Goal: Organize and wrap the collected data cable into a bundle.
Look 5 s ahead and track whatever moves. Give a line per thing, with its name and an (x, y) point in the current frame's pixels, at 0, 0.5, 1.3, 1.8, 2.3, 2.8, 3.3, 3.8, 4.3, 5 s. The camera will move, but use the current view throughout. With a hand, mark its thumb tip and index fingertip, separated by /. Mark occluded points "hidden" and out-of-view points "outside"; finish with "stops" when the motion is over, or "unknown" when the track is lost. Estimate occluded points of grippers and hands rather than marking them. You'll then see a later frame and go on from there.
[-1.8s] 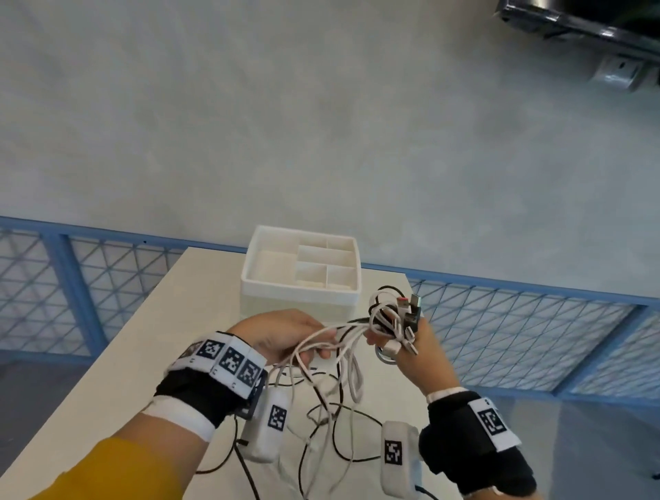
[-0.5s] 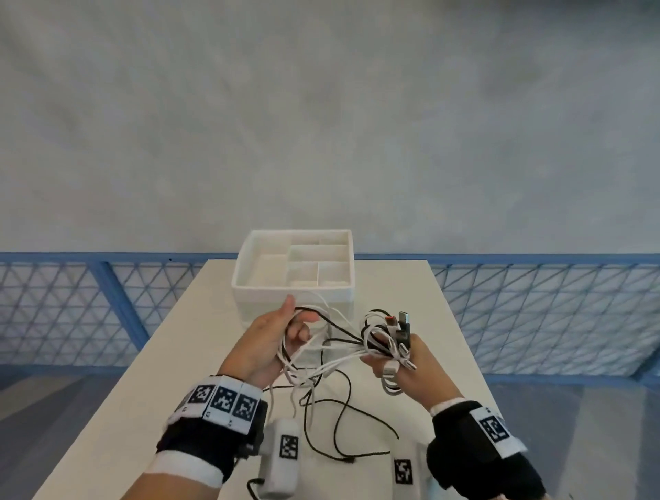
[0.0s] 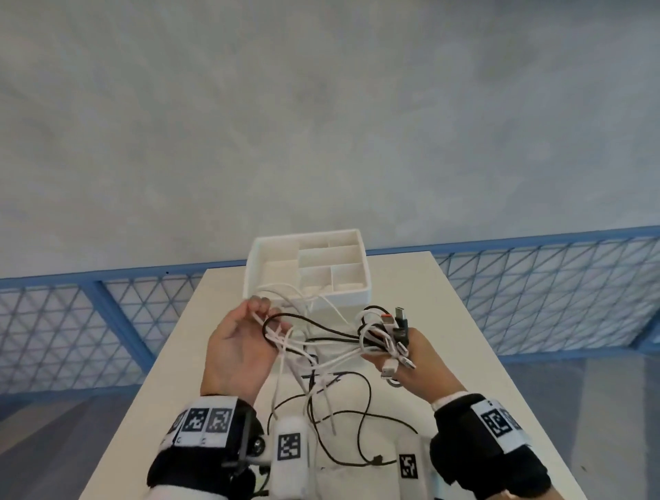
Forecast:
bundle of white and black data cables: (377, 340) (374, 319) (388, 298) (371, 277) (370, 275) (388, 280) (375, 275) (395, 263) (381, 252) (380, 239)
left hand: (255, 305)/(255, 312) (221, 307)/(223, 326) (243, 329)/(241, 330) (301, 336)/(298, 320) (346, 337)/(352, 333) (308, 372)/(320, 369) (348, 333)/(348, 317) (336, 382)/(336, 374) (338, 355)/(339, 380) (311, 318)/(323, 315)
right hand: (356, 349)/(358, 343) (365, 326)/(364, 312) (364, 310)/(373, 325) (355, 285)/(362, 295) (344, 286)/(348, 294) (375, 290)/(379, 296) (352, 285)/(356, 293) (365, 267)/(368, 275) (363, 256)/(366, 264) (354, 244)/(357, 252)

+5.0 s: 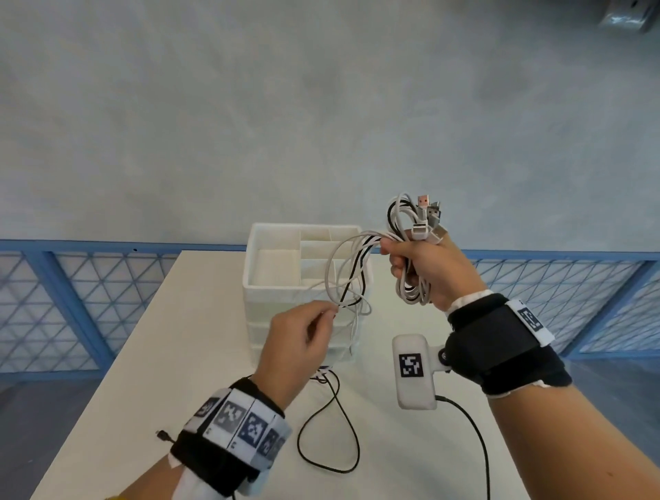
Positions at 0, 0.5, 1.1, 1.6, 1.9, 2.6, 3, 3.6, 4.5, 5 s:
bundle of white and black data cables: (410, 239) (425, 229) (386, 257) (429, 248) (425, 261) (378, 286) (425, 276) (411, 240) (435, 214) (442, 221)
left hand: (334, 311)/(345, 309) (344, 324)/(342, 344) (339, 287)/(329, 311) (280, 305)/(280, 321) (243, 290)/(256, 311) (333, 308)/(338, 326) (155, 279)/(153, 319) (313, 318)/(317, 293) (340, 301)/(345, 279) (337, 296)/(327, 303)
right hand: (381, 241)/(384, 249) (396, 232)/(398, 241) (357, 266)/(362, 273) (405, 252)/(411, 254) (404, 264)/(408, 265) (357, 295)/(366, 303) (398, 279)/(406, 286) (380, 247)/(391, 258) (400, 208)/(405, 223) (409, 217)/(416, 233)

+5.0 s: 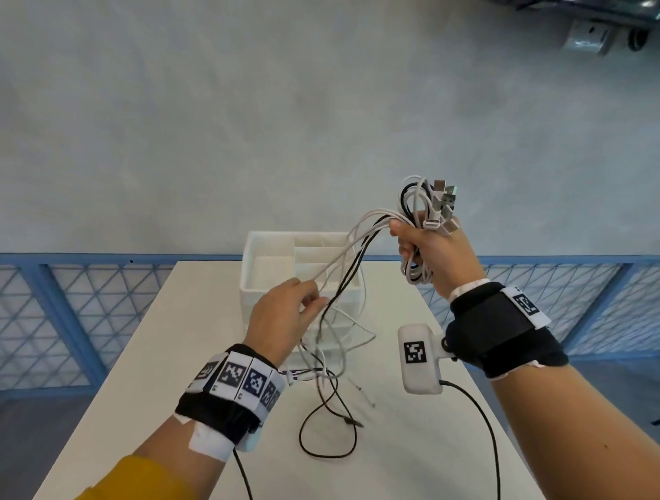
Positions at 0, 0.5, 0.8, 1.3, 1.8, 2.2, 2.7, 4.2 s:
bundle of white and black data cables: (421, 223) (405, 224) (400, 228) (390, 277) (373, 285) (361, 283) (416, 252) (438, 228)
left hand: (328, 294)/(320, 301) (308, 333)/(278, 289) (318, 280)/(305, 265) (344, 256)/(345, 280) (352, 264)/(361, 267) (362, 287)/(367, 260) (324, 318)/(325, 314) (335, 359)/(341, 330)
right hand: (392, 220)/(398, 234) (375, 221)/(381, 232) (371, 228)/(379, 241) (357, 287)/(362, 283) (341, 292)/(354, 302) (334, 290)/(328, 271) (390, 239)/(395, 250) (413, 216)/(418, 226)

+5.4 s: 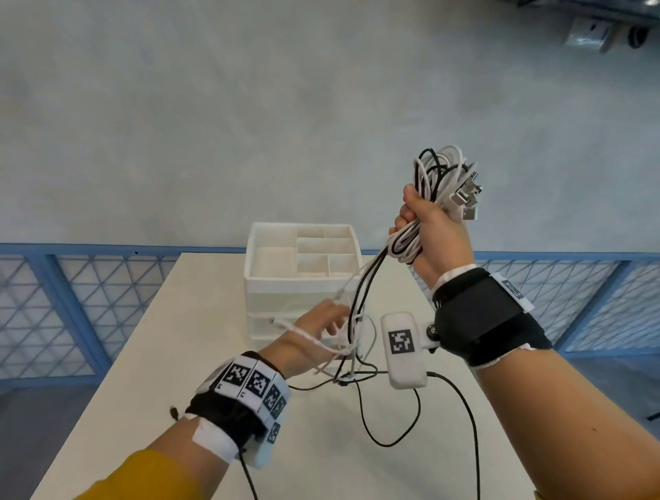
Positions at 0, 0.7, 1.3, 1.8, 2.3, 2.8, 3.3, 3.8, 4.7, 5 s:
bundle of white and black data cables: (433, 201) (477, 197) (444, 190) (447, 217) (439, 225) (431, 212) (446, 217) (434, 201) (435, 195) (437, 203)
left hand: (352, 345)/(361, 325) (240, 345)/(239, 342) (360, 302)/(353, 291) (277, 266)/(266, 297) (227, 278)/(229, 283) (294, 287)/(297, 295) (214, 306)/(235, 324) (338, 334)/(333, 348) (328, 305)/(331, 268) (371, 335)/(362, 341)
right hand: (405, 190)/(410, 200) (447, 183)/(454, 193) (416, 175)/(425, 179) (421, 206)/(425, 207) (420, 217)/(429, 216) (406, 202)/(412, 208) (423, 208)/(428, 208) (409, 191)/(416, 198) (409, 185)/(416, 191) (412, 194)/(419, 200)

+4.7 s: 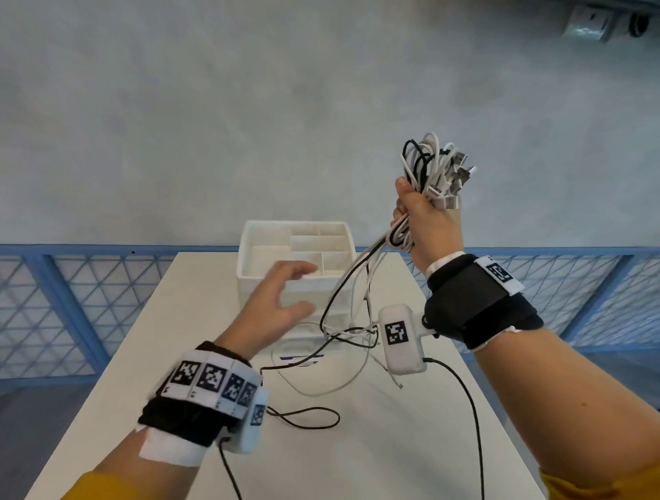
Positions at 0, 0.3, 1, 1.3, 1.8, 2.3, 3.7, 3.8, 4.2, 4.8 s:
bundle of white and black data cables: (425, 191) (428, 199) (435, 214) (430, 216) (436, 198) (432, 198) (465, 180) (464, 181) (437, 175) (465, 178)
left hand: (318, 304)/(320, 267) (362, 334)/(353, 340) (311, 289)/(326, 295) (308, 275)/(306, 286) (310, 316)/(301, 354) (294, 336)/(294, 342) (259, 392)/(263, 411) (240, 408)/(247, 428) (263, 327)/(273, 314) (264, 408)/(253, 421)
right hand: (399, 180)/(406, 187) (402, 190)/(409, 196) (409, 206)/(416, 211) (406, 207)/(417, 209) (411, 189)/(416, 194) (406, 191)/(411, 196) (438, 171)/(448, 171) (436, 172)/(447, 171) (406, 168)/(412, 175) (434, 171)/(443, 174)

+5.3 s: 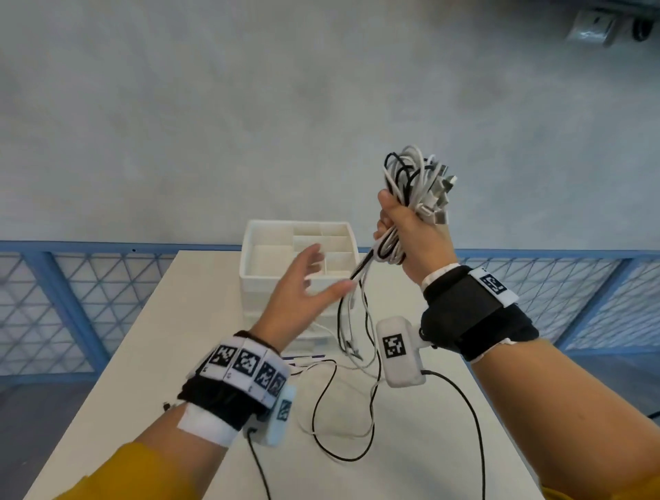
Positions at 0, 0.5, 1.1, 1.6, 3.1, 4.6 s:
bundle of white and black data cables: (408, 203) (407, 231) (369, 285) (349, 287) (409, 240) (404, 275)
left hand: (351, 277)/(323, 244) (341, 291)/(329, 309) (333, 283)/(336, 296) (321, 258)/(340, 275) (364, 326)/(367, 329) (345, 268)/(340, 289)
right hand: (381, 193)/(385, 200) (377, 246)/(391, 248) (341, 290)/(339, 285) (321, 291)/(319, 274) (378, 239)/(388, 246) (378, 281)/(386, 275)

